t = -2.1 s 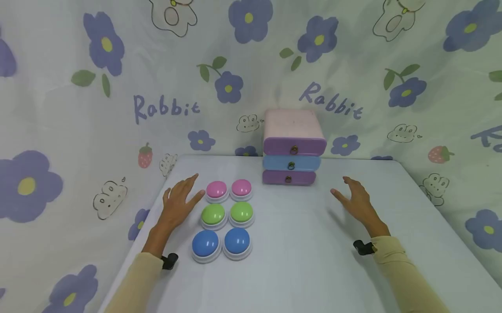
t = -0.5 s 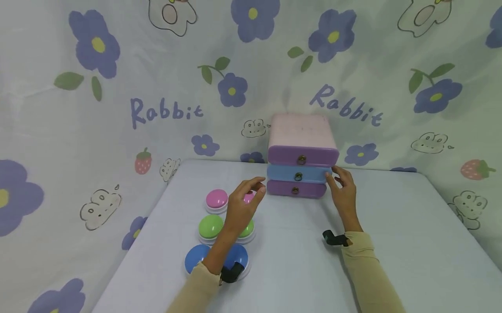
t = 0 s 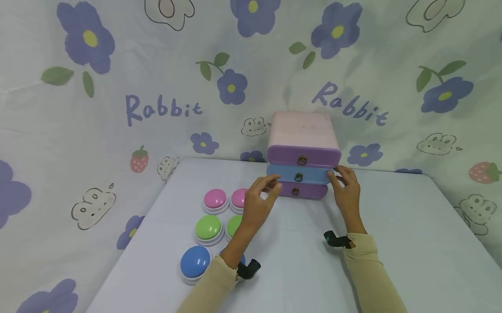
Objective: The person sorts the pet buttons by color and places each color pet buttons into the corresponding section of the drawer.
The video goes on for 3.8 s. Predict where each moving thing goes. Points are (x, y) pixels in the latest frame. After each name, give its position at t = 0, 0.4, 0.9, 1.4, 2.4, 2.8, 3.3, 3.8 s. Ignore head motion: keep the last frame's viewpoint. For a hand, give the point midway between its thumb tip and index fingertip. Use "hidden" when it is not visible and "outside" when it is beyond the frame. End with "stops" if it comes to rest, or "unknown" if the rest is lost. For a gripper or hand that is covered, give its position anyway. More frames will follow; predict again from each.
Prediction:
left hand: (273, 181) (284, 175) (289, 167) (295, 164) (297, 166) (296, 169) (294, 172) (296, 177)

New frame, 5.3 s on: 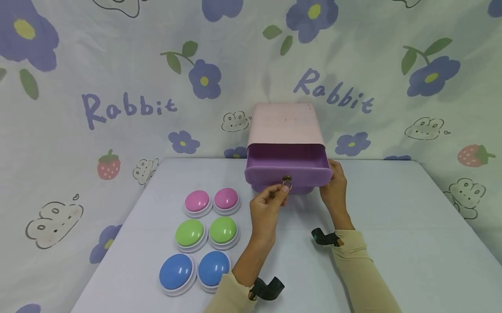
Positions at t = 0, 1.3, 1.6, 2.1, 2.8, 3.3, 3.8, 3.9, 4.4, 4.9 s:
blue pet button: (214, 270) (214, 270) (214, 270) (214, 270) (214, 270) (214, 270) (209, 270) (209, 270) (212, 262) (222, 232)
left hand: (280, 189) (279, 194) (280, 195) (276, 205) (212, 249) (203, 268) (201, 273) (201, 274) (203, 265) (213, 237)

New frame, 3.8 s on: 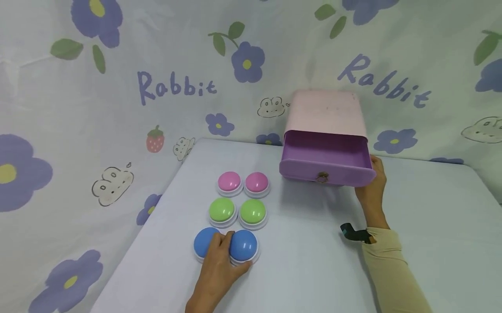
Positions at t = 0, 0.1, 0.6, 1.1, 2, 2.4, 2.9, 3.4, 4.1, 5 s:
blue pet button: (243, 247) (243, 248) (245, 241) (258, 214) (283, 161) (297, 142) (303, 141) (308, 156) stops
left hand: (232, 250) (233, 250) (235, 243) (249, 217) (274, 163) (289, 142) (297, 141) (304, 141) (283, 156) (231, 199)

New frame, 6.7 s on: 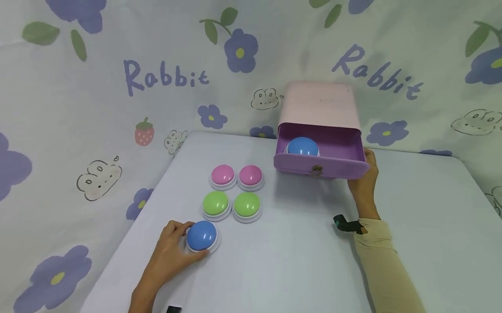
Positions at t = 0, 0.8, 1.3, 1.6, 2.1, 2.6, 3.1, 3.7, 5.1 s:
blue pet button: (202, 237) (225, 202) (259, 171) (279, 154) (313, 138) (338, 132) (356, 132) (354, 137) (354, 137)
left hand: (193, 240) (213, 204) (243, 173) (261, 157) (292, 140) (317, 134) (333, 134) (328, 138) (309, 174)

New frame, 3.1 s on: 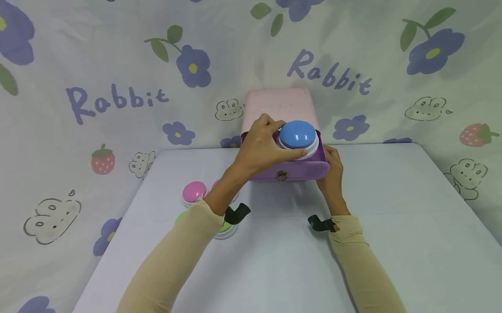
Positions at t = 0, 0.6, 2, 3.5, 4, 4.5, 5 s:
purple drawer with ring pull: (285, 169) (285, 169) (283, 168) (282, 157) (281, 153) (281, 148) (280, 143)
left hand: (286, 139) (281, 144) (270, 181) (268, 162) (268, 158) (268, 153) (268, 148)

